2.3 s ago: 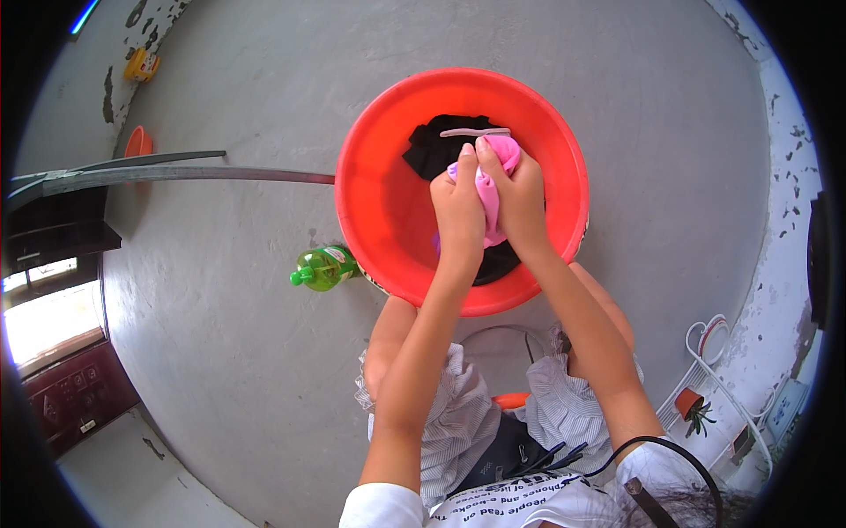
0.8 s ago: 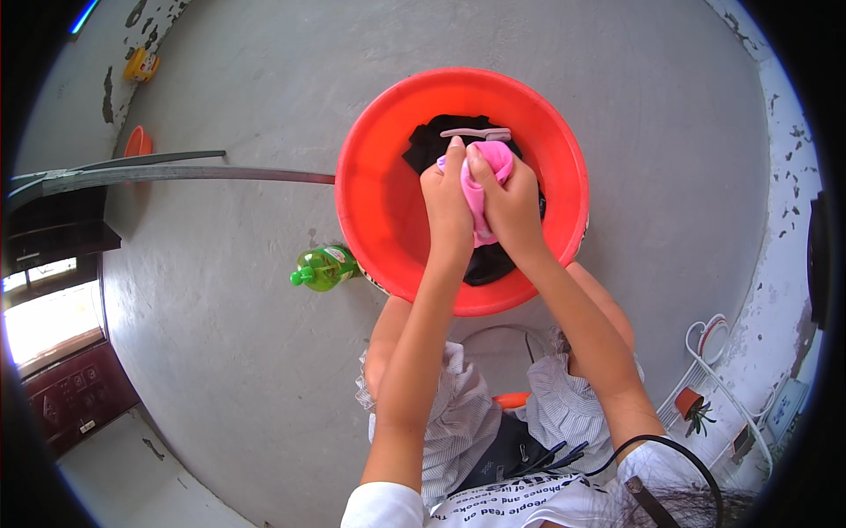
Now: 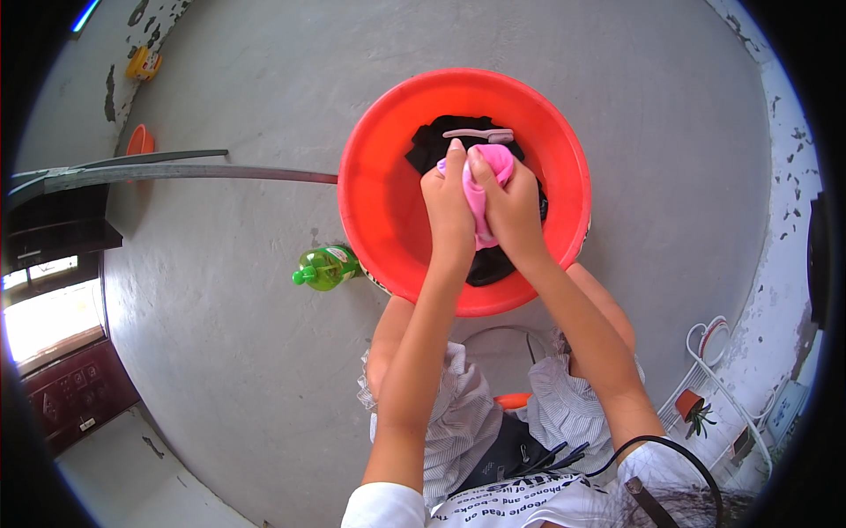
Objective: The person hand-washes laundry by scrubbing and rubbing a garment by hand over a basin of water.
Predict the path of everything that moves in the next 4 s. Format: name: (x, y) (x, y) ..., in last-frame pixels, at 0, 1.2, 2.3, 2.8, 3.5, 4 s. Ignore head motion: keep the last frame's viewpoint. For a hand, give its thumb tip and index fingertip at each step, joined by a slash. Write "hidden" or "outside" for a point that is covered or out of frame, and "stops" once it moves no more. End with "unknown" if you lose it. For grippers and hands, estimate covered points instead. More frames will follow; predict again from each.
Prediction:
left hand: (458, 144)/(476, 172) (468, 151)/(485, 178) (432, 140)/(453, 173) (461, 151)/(479, 179) (468, 153)/(486, 184) (452, 143)/(472, 171)
right hand: (474, 154)/(472, 168) (483, 144)/(479, 163) (459, 167)/(459, 180) (476, 147)/(472, 166) (480, 146)/(477, 162) (471, 152)/(470, 168)

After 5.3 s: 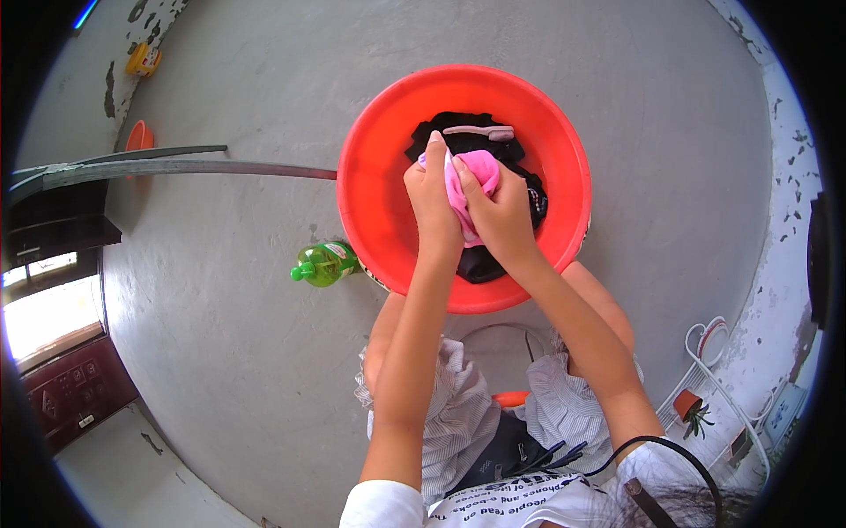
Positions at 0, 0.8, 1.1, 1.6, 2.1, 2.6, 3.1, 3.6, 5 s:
pink and purple garment: (467, 191) (471, 190) (488, 185) (474, 189) (477, 186) (492, 182) (467, 190) (485, 183) (495, 181)
left hand: (434, 138)/(452, 174) (444, 137)/(460, 171) (467, 152)/(485, 181) (450, 140)/(463, 173) (457, 143)/(473, 173) (472, 149)/(485, 189) (436, 136)/(452, 174) (464, 147)/(481, 177) (476, 149)/(491, 180)
right hand: (457, 167)/(460, 177) (466, 160)/(467, 175) (483, 144)/(480, 161) (469, 158)/(470, 174) (475, 151)/(472, 166) (488, 135)/(486, 159) (460, 164)/(464, 173) (482, 143)/(477, 154) (492, 138)/(489, 163)

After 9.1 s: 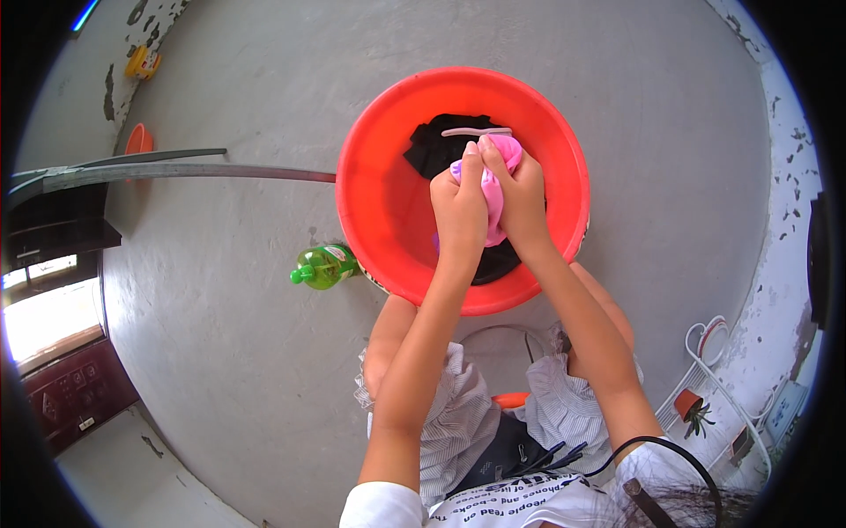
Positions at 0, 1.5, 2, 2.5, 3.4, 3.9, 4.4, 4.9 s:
pink and purple garment: (490, 185) (495, 185) (464, 194) (489, 185) (483, 184) (485, 185) (460, 195) (488, 184)
left hand: (469, 147)/(487, 186) (475, 150)/(493, 181) (438, 138)/(455, 172) (468, 152)/(482, 189) (461, 147)/(476, 183) (459, 145)/(476, 185) (427, 135)/(445, 171) (466, 152)/(481, 190)
right hand: (486, 142)/(482, 162) (491, 142)/(488, 159) (461, 167)/(463, 180) (483, 140)/(482, 163) (481, 142)/(478, 162) (483, 143)/(480, 162) (453, 174)/(456, 179) (482, 140)/(479, 161)

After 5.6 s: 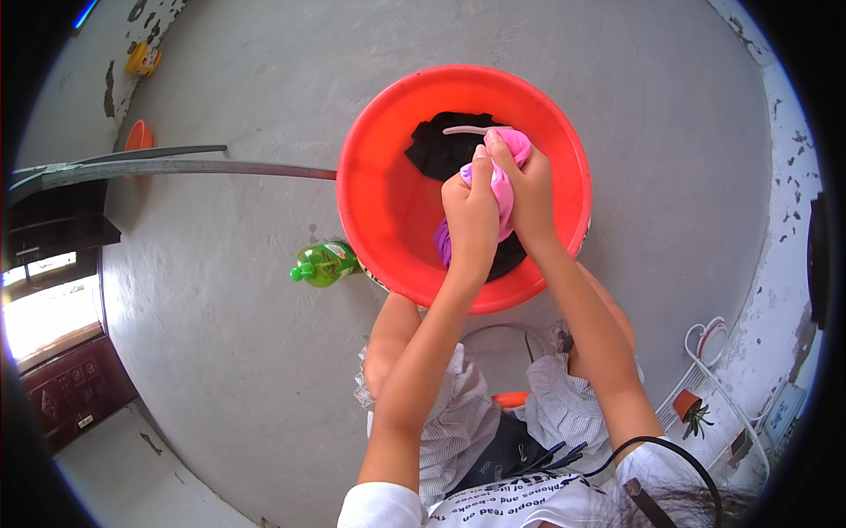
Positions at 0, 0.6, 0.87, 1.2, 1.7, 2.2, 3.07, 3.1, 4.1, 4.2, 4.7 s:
pink and purple garment: (500, 181) (472, 189) (495, 180) (465, 193) (497, 182) (475, 191) (481, 189) (487, 188) (489, 185) (480, 187) (496, 184)
left hand: (477, 150)/(490, 190) (444, 136)/(462, 174) (472, 149)/(486, 192) (433, 137)/(451, 175) (477, 150)/(494, 184) (451, 139)/(467, 174) (458, 141)/(474, 180) (465, 144)/(482, 182) (471, 151)/(487, 178) (460, 147)/(475, 175) (478, 157)/(495, 186)
right hand: (494, 137)/(495, 166) (466, 159)/(466, 170) (488, 136)/(487, 160) (459, 168)/(461, 178) (493, 138)/(489, 165) (470, 160)/(468, 174) (478, 152)/(476, 171) (484, 147)/(481, 169) (486, 142)/(481, 166) (478, 148)/(474, 169) (490, 141)/(487, 163)

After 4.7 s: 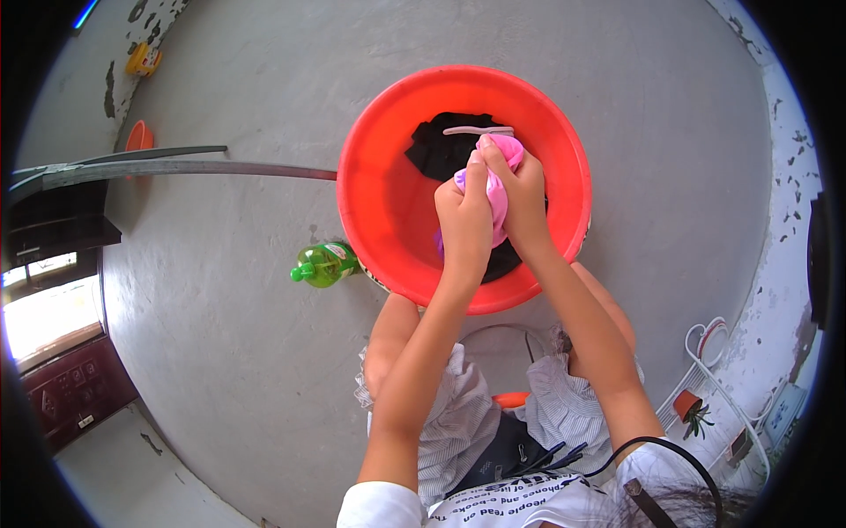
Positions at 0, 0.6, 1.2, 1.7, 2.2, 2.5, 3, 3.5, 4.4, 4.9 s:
pink and purple garment: (494, 185) (473, 190) (464, 193) (493, 185) (478, 187) (486, 185) (490, 184) (465, 194) (476, 192) (475, 188)
left hand: (476, 157)/(493, 186) (447, 139)/(464, 174) (439, 137)/(453, 171) (473, 152)/(490, 185) (456, 144)/(473, 181) (463, 149)/(480, 191) (471, 150)/(487, 182) (434, 133)/(447, 177) (452, 140)/(466, 177) (446, 135)/(465, 176)
right hand: (488, 142)/(485, 164) (470, 157)/(470, 172) (462, 163)/(463, 176) (487, 143)/(484, 166) (476, 151)/(475, 168) (482, 145)/(478, 163) (484, 143)/(478, 162) (459, 168)/(460, 179) (474, 160)/(470, 174) (475, 153)/(471, 169)

